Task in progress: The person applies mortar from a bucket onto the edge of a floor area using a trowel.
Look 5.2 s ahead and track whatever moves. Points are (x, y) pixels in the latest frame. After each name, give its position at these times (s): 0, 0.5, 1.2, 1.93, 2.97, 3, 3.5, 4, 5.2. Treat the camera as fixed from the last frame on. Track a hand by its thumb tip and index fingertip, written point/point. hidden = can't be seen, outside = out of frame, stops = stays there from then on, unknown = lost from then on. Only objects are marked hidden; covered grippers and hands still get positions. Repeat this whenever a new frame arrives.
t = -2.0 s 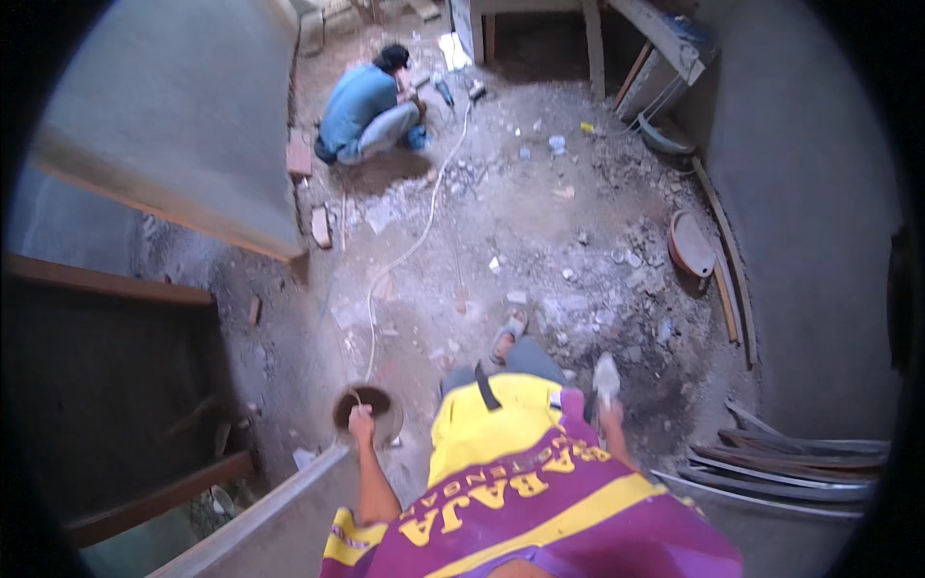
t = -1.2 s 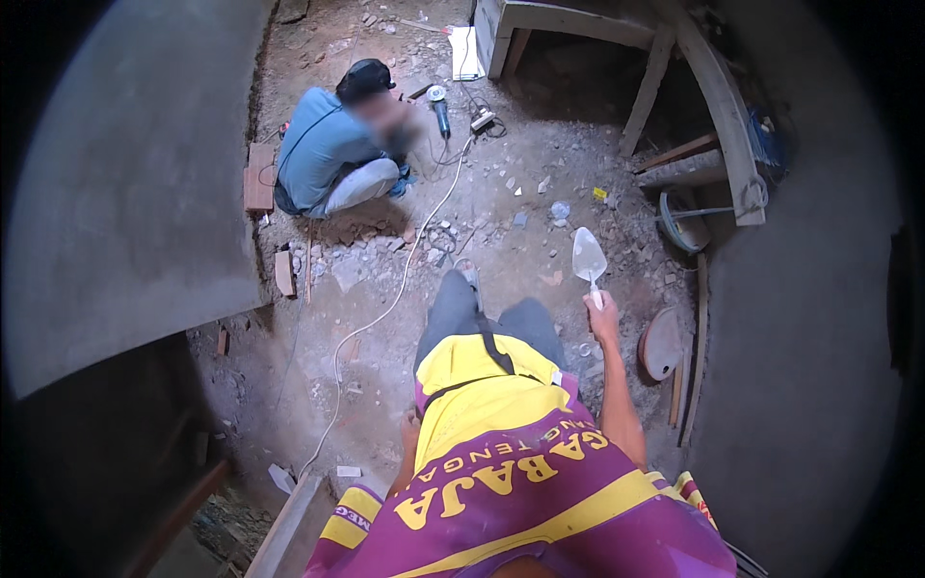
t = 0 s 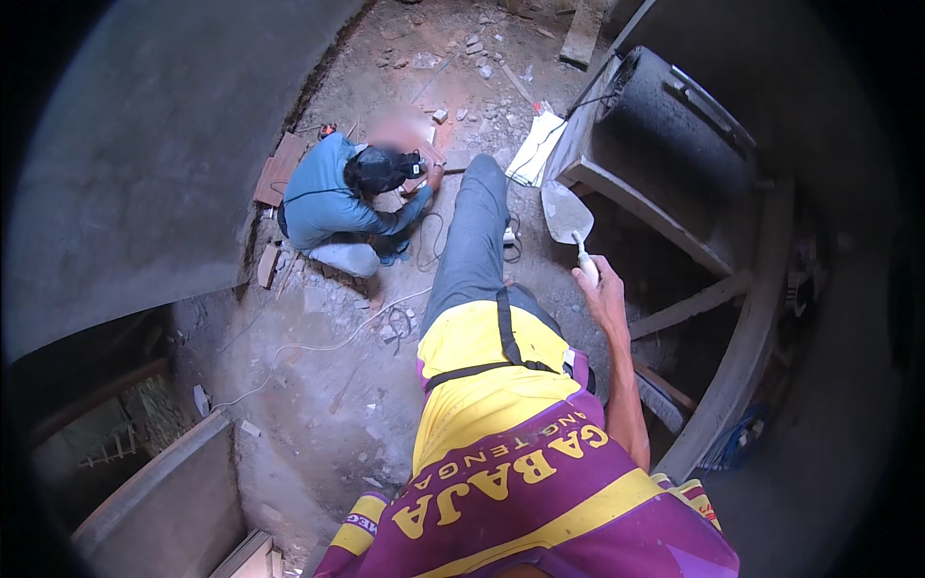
mortar bucket with wire handle: hidden hidden hidden hidden outside outside outside (405, 19) outside
metal trowel with pale handle: (568, 220) (553, 104) outside hidden outside outside outside outside outside
left hand: (386, 486)/(382, 477) (402, 389)/(396, 382) (373, 105)/(359, 111) outside outside outside outside (385, 15)/(377, 20) outside
right hand: (576, 272)/(586, 264) (566, 142)/(571, 141) outside/(523, 0) outside outside outside outside outside outside

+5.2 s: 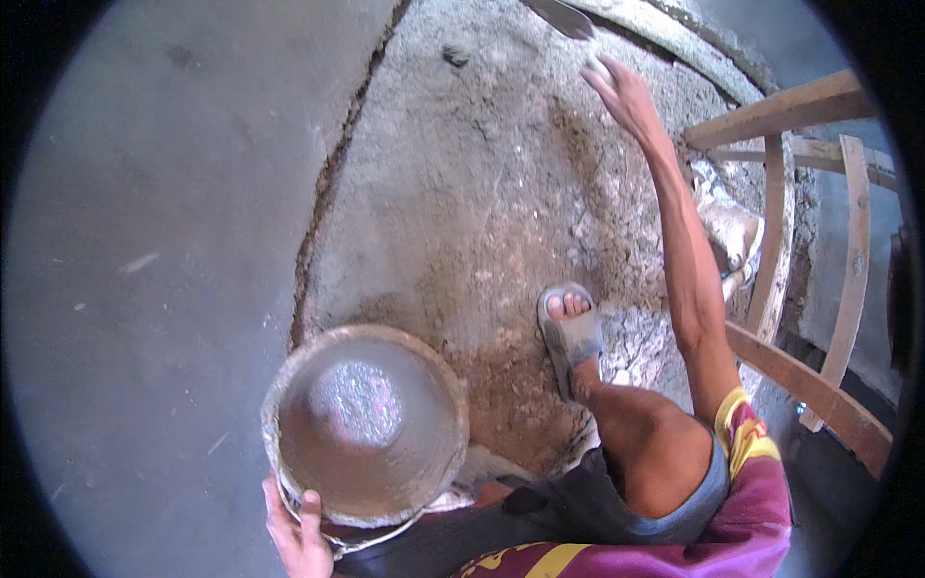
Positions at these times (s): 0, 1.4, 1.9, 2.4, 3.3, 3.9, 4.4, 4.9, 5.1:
mortar bucket with wire handle: (366, 423) (345, 429) (344, 430) (346, 430) (337, 443) (348, 444) (338, 426) (347, 443) (353, 449)
metal trowel with pale handle: (564, 20) (444, 278) (450, 302) (449, 249) (567, 94) outside (534, 33) (468, 189) (449, 269)
left hand: (308, 496)/(283, 470) (297, 490)/(273, 466) (300, 487)/(286, 465) (305, 488)/(291, 465) (301, 502)/(281, 472) (312, 520)/(283, 497) (294, 501)/(264, 477) (312, 509)/(285, 490) (321, 512)/(298, 509)
right hand: (584, 73)/(591, 61) (505, 302)/(492, 291) (507, 319)/(502, 307) (502, 269)/(501, 263) (576, 116)/(583, 100) (591, 30)/(597, 27) (565, 74)/(568, 70) (521, 224)/(513, 207) (508, 289)/(493, 271)

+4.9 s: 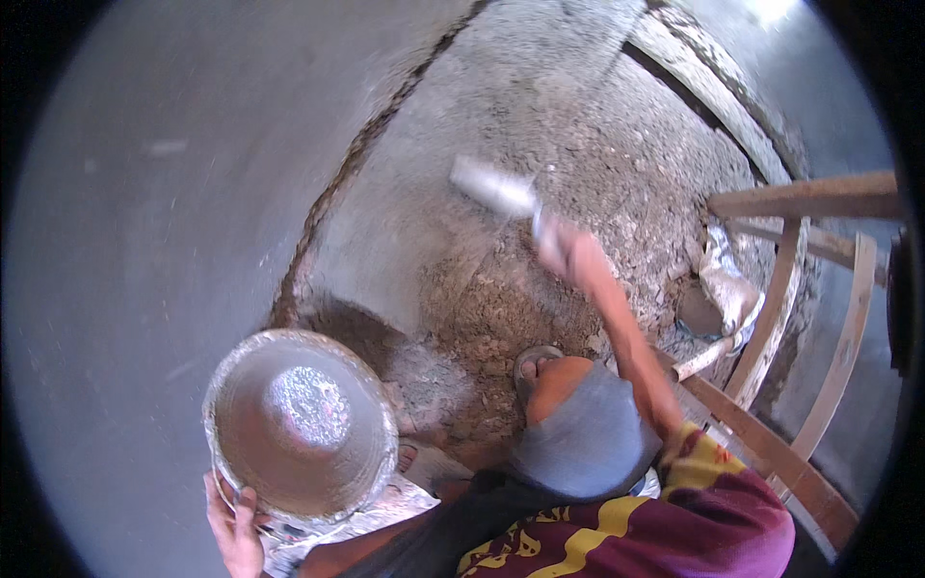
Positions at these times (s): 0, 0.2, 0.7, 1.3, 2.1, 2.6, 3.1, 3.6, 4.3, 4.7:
mortar bucket with wire handle: (301, 426) (303, 433) (312, 417) stops
metal trowel with pale handle: (499, 189) (455, 266) (394, 216) (440, 279) (409, 304) (439, 296) (348, 275) (441, 310) (344, 275) (407, 329)
left hand: (249, 493)/(221, 462) (256, 495)/(230, 485) (285, 483)/(263, 476) (304, 474)/(284, 457) (306, 451)/(275, 437) (305, 457)/(274, 444) stops
right hand: (543, 241)/(539, 221) (511, 303)/(501, 280) (444, 279)/(449, 254) (473, 343)/(479, 327) (418, 313)/(428, 315) (489, 318)/(505, 298) (386, 270)/(401, 240) (485, 317)/(495, 300) (404, 294)/(415, 262) (451, 333)/(463, 312)

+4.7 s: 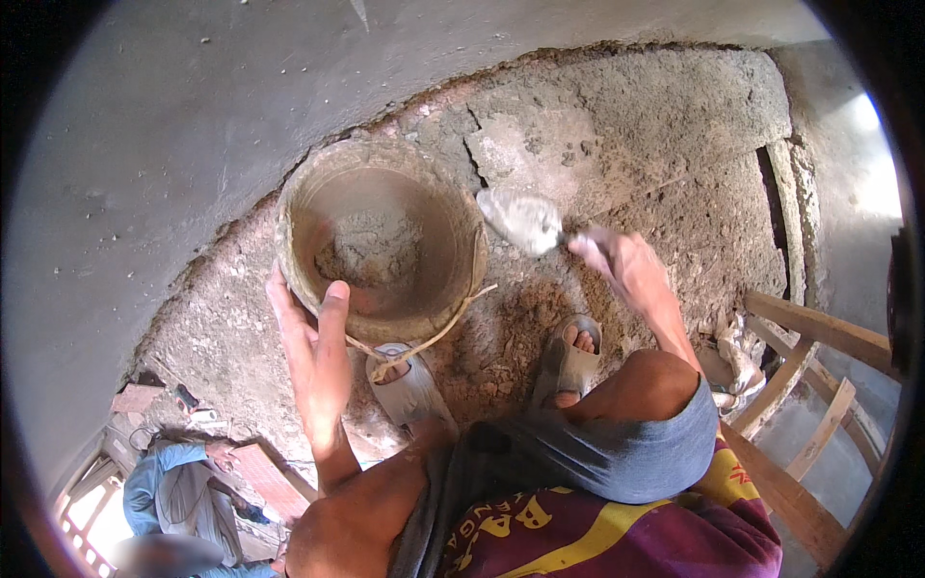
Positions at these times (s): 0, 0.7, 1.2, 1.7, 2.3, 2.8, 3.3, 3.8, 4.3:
mortar bucket with wire handle: (380, 243) (389, 236) (456, 241) (464, 236) (459, 231) (455, 236) (457, 234) (466, 231) (459, 236)
metal trowel with pale handle: (522, 221) (542, 168) (612, 136) (606, 94) (571, 116) (614, 90) (541, 184) (656, 118) (619, 139)
left hand: (338, 283)/(288, 254) (339, 280)/(288, 260) (402, 284)/(358, 241) (430, 267)/(372, 226) (412, 265)/(366, 226) (418, 271)/(376, 227) (411, 267)/(366, 231) (418, 266)/(371, 229) (423, 266)/(372, 224)
right hand: (577, 248)/(583, 239) (600, 205)/(602, 203) (651, 157)/(656, 153) (645, 143)/(645, 141) (611, 143)/(613, 152) (647, 121)/(652, 127) (593, 232)/(595, 229) (682, 144)/(684, 149) (661, 205)/(661, 203)

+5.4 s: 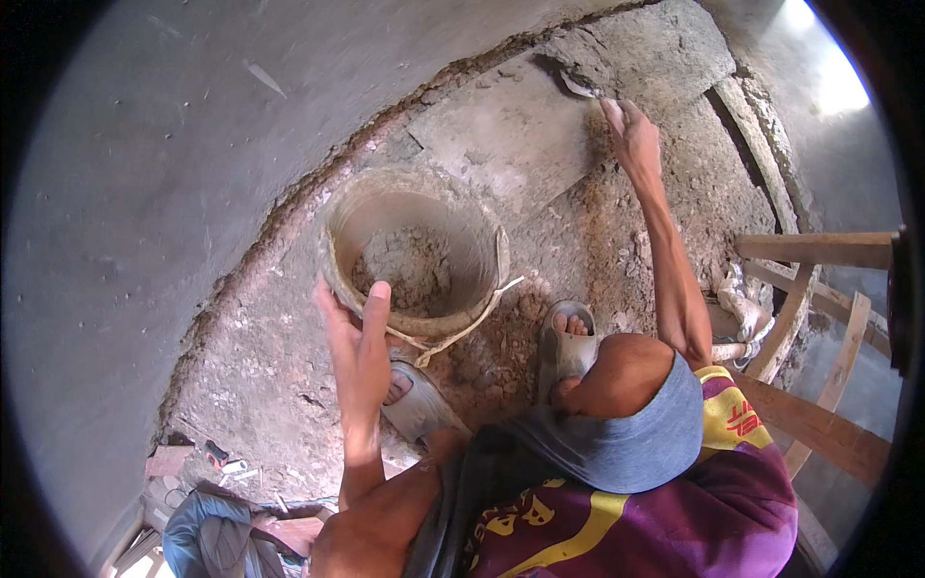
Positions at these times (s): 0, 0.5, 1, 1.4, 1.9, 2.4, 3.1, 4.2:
metal trowel with pale handle: (572, 81) (479, 148) (606, 126) (619, 90) (542, 137) (593, 58) (486, 146) (619, 57)
right hand: (605, 102)/(615, 104) (528, 161)/(534, 171) (637, 154)/(638, 159) (639, 100)/(646, 106) (597, 174)/(598, 173) (616, 70)/(624, 77) (573, 175)/(581, 168) (659, 84)/(667, 96)

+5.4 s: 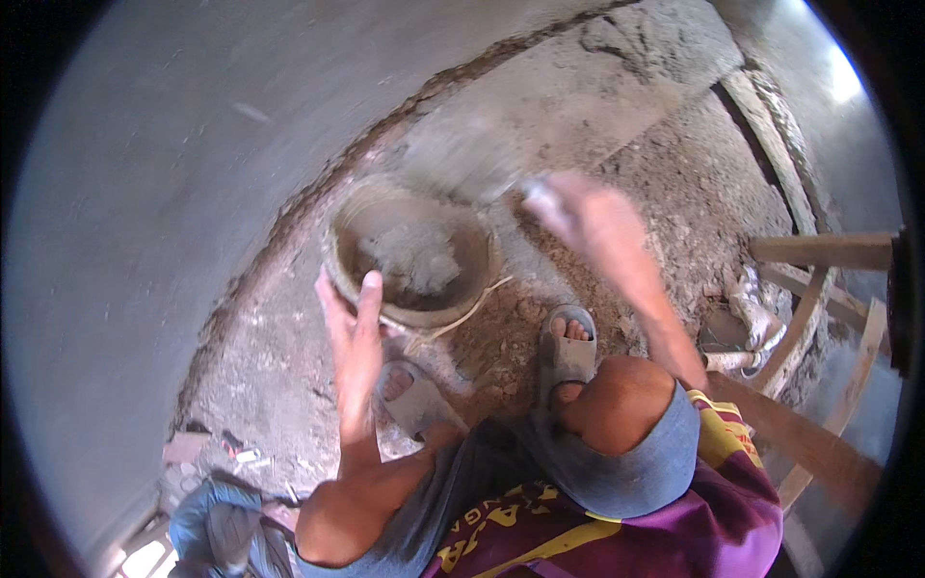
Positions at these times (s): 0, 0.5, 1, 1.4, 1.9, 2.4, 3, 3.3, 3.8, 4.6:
metal trowel with pale handle: (462, 162) (606, 55) (612, 59) (583, 92) (468, 147) (524, 114) (637, 50) (636, 49) (645, 58) (518, 178)
left hand: (370, 277)/(342, 261) (364, 290)/(329, 272) (363, 285)/(333, 264) (362, 282)/(326, 268) (354, 287)/(330, 268) (357, 288)/(328, 271) (349, 290)/(317, 277) (351, 284)/(319, 272) stops
right hand: (544, 189)/(556, 170) (624, 69)/(634, 80) (635, 77)/(643, 89) (619, 125)/(629, 129) (517, 190)/(530, 186) (560, 143)/(567, 153) (656, 66)/(664, 77) (655, 62)/(662, 70) (666, 79)/(677, 90) (564, 217)/(571, 217)

